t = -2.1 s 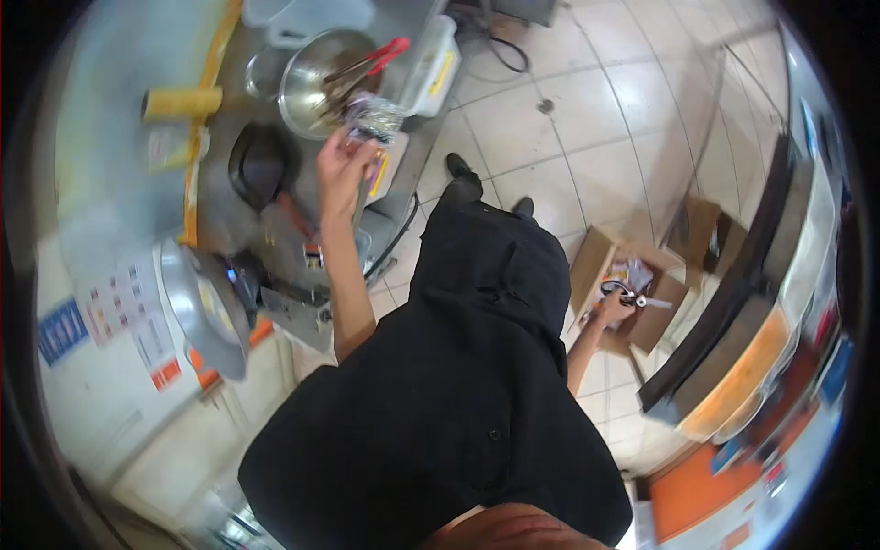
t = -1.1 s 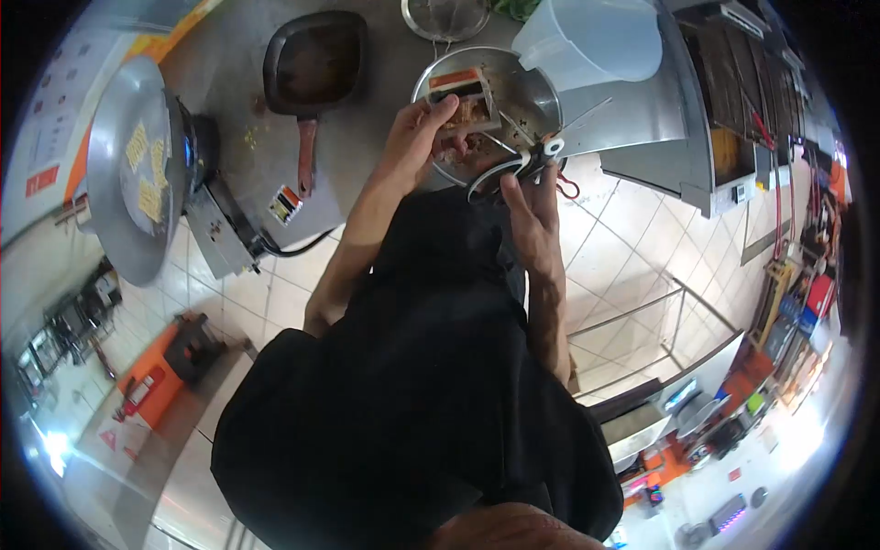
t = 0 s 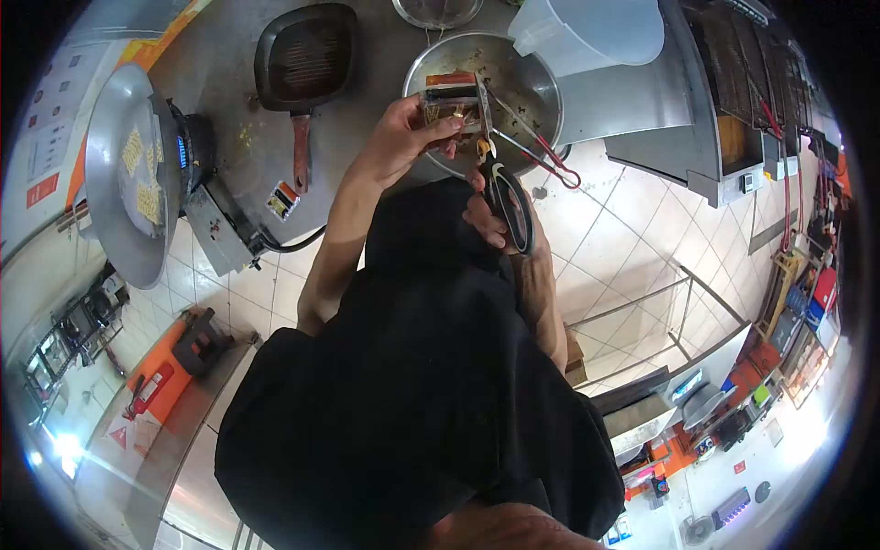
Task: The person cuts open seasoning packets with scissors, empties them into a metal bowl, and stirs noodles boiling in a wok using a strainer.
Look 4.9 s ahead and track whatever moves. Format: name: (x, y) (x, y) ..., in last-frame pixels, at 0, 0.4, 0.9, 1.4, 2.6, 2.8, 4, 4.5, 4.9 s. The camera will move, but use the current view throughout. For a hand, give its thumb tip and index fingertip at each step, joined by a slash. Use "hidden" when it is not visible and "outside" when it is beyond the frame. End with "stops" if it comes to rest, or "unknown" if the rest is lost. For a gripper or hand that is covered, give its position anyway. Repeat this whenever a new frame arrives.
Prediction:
black-handled scissors: (496, 176) (491, 180) (485, 180) (475, 174) (465, 150) (468, 143) (479, 157) (509, 128) (509, 132)
seasoning packet: (451, 102) (449, 105) (450, 105) (447, 102) (442, 110) (441, 111) (448, 99) (466, 113) (453, 133)
left hand: (460, 121)/(463, 110) (457, 123)/(461, 109) (455, 122)/(459, 113) (453, 121)/(452, 115) (443, 127)/(436, 127) (441, 128)/(434, 129) (449, 117)/(446, 90) (450, 122)/(452, 115) (447, 134)/(447, 122)
right hand: (519, 180)/(478, 189) (513, 185)/(473, 189) (504, 192)/(469, 192) (493, 184)/(463, 184) (480, 148)/(450, 161) (481, 146)/(454, 158) (495, 159)/(467, 172) (481, 130)/(492, 131) (482, 135)/(491, 126)

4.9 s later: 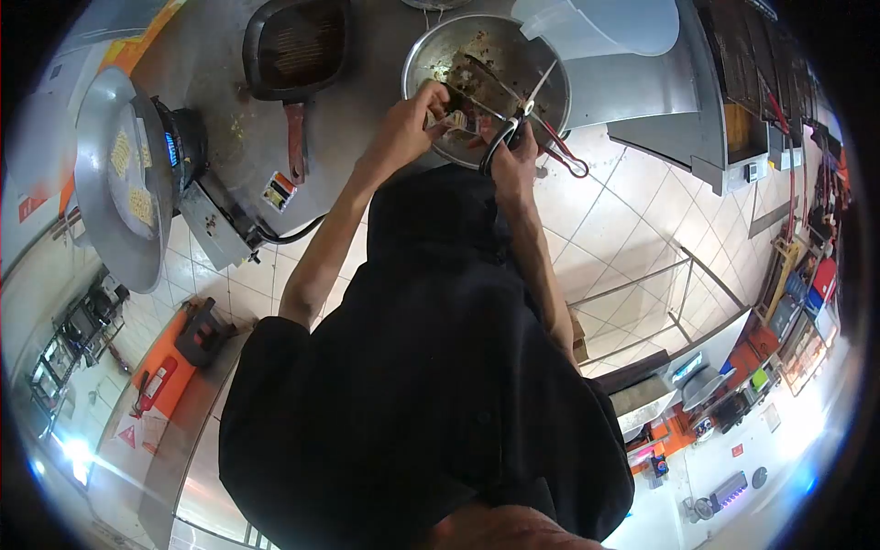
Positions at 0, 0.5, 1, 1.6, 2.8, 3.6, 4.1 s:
black-handled scissors: (516, 121) (505, 122) (497, 125) (488, 114) (499, 109) (502, 94) (628, 304)
seasoning packet: (457, 121) (463, 117) (463, 121) (459, 118) (467, 118) (459, 106) (632, 264)
left hand: (451, 122)/(450, 110) (448, 130)/(452, 135) (455, 128)/(456, 136) (453, 126)/(454, 132) (464, 114)/(457, 129) (281, 176)/(288, 180) (278, 176)/(261, 178)
right hand: (488, 124)/(497, 113) (479, 122)/(489, 109) (470, 132)/(476, 120) (463, 124)/(477, 114) (474, 118)/(492, 105) (489, 118)/(502, 101) (622, 285)/(636, 287)

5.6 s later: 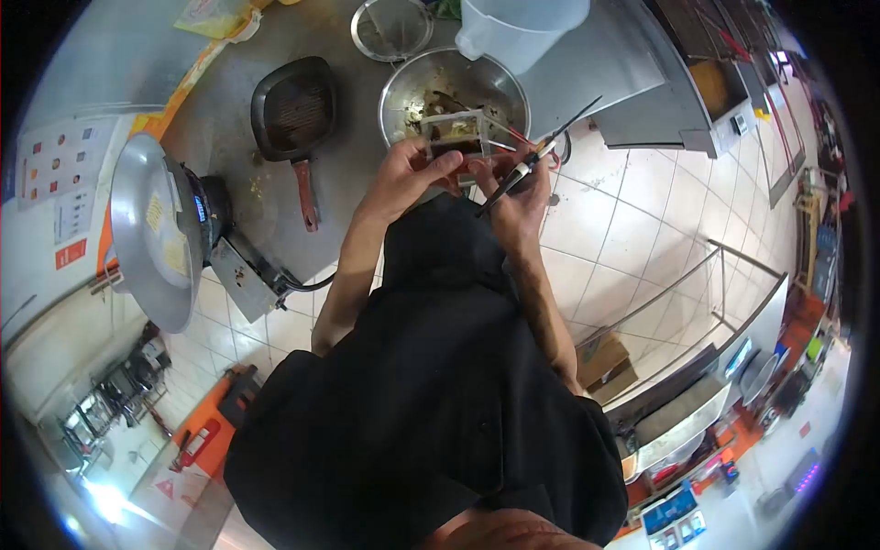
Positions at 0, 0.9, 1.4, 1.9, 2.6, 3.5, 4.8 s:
black-handled scissors: (531, 161) (464, 147) (457, 153) (450, 154) (441, 146) (433, 144) (464, 124)
seasoning packet: (455, 136) (406, 86) (402, 89) (399, 87) (399, 87) (397, 101) (423, 120)
left hand: (456, 155)/(465, 155) (424, 103)/(433, 111) (418, 105)/(428, 112) (414, 101)/(423, 106) (416, 102)/(425, 112) (406, 121)/(410, 128) (422, 123)/(429, 132)
right hand: (477, 168)/(506, 145) (477, 146)/(456, 166) (470, 156)/(448, 168) (466, 157)/(441, 170) (454, 147)/(439, 161) (435, 146)/(428, 152) (434, 134)/(446, 124)

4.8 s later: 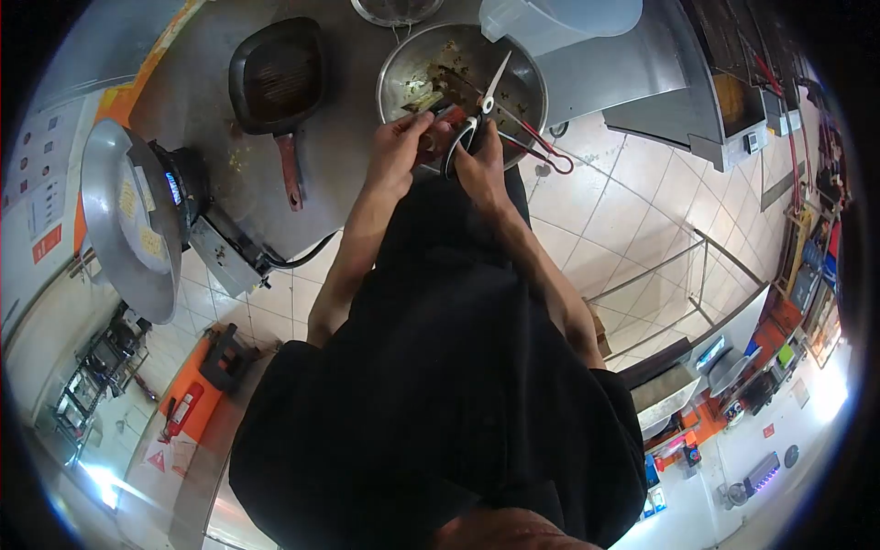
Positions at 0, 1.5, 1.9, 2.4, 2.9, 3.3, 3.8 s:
black-handled scissors: (477, 118) (488, 115) (469, 126) (489, 117) (485, 111) (477, 112) (597, 304)
seasoning packet: (436, 121) (434, 123) (428, 121) (449, 125) (435, 123) (433, 108) (414, 104)
left hand: (430, 113)/(437, 123) (446, 126)/(443, 123) (450, 123)/(445, 123) (429, 115)/(442, 133) (432, 123)/(438, 130) (416, 116)/(417, 123) (415, 112)/(407, 110)
right hand: (442, 128)/(457, 115) (461, 132)/(477, 106) (453, 148)/(471, 118) (469, 131)/(482, 112) (459, 128)/(482, 106) (465, 140)/(494, 116) (580, 313)/(617, 301)

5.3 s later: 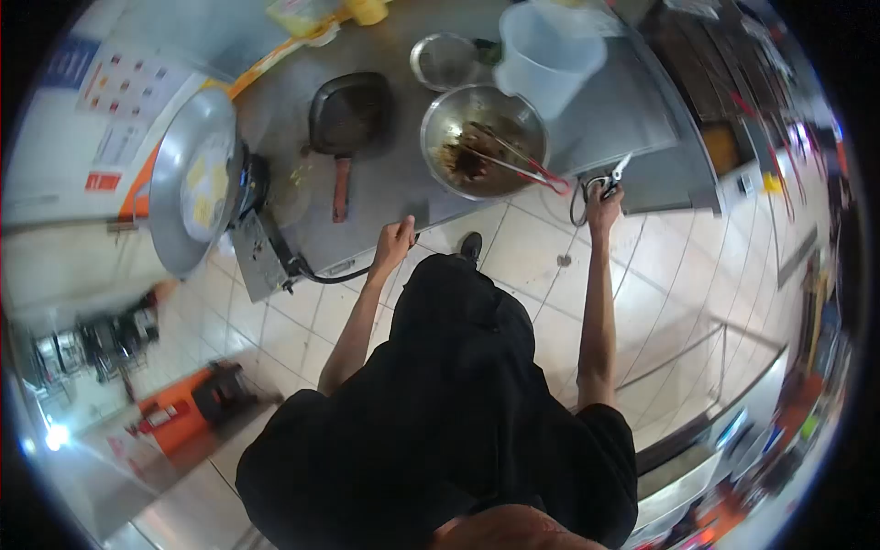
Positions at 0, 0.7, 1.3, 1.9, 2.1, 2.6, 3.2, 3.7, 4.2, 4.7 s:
black-handled scissors: (602, 186) (582, 133) stops
square black grill pan: (351, 115) (348, 115) (335, 72) (334, 82) stops
wire mesh strainer: (445, 62) (445, 62) (445, 62) (437, 55) (412, 62) (325, 38) (219, 99) (188, 201) (168, 197) (166, 225)
instant noodles: (206, 191) (206, 191) (206, 191) (206, 191) (206, 191) (206, 191) (203, 205) (200, 216) (213, 199) (193, 222)
left hand: (412, 217)/(407, 242) (339, 207)/(331, 209) (360, 121)/(349, 124) (428, 122)/(425, 125) (395, 131)/(391, 135) (389, 158)/(387, 173) (296, 257)/(306, 258) (342, 337)/(346, 339) (363, 346)/(364, 350) (355, 340)/(355, 346)
right hand: (599, 184)/(615, 183) (607, 149)/(606, 157) (592, 160)/(585, 168) (612, 183)/(603, 192) (615, 184)/(608, 191) (430, 190)/(426, 182) (233, 107)/(248, 102) (173, 175)/(183, 158) (159, 170)/(165, 157) (136, 200)/(146, 179)

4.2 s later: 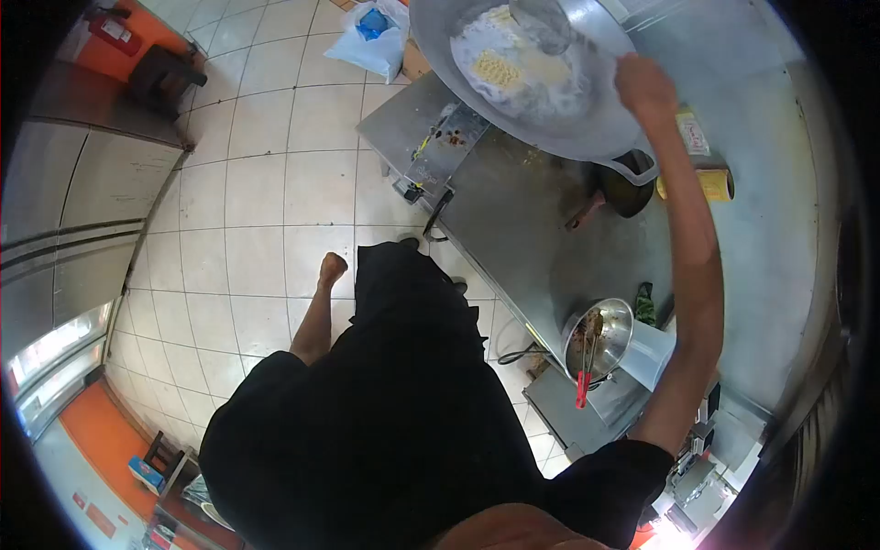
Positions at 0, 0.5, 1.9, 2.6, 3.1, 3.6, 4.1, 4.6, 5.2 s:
wire mesh strainer: (542, 23) (530, 43) (553, 48) (569, 42) (540, 37) (538, 70) (580, 56) (572, 62) (559, 90)
instant noodles: (512, 70) (508, 66) (500, 41) (512, 52) (521, 65) (528, 72) (508, 61) (514, 62) (498, 72)
left hand: (340, 261)/(338, 267) (346, 253)/(341, 259) (348, 253)/(345, 260) (354, 248)/(351, 254) (346, 258)/(343, 261) (352, 245)/(347, 251) stops
right hand: (628, 69)/(633, 71) (660, 97)/(668, 109) (660, 117)/(664, 125) (643, 101)/(641, 105) (654, 127)/(652, 134) (637, 143)/(638, 147) (632, 108)/(633, 111) (635, 105)/(634, 106) (620, 175)/(618, 168)

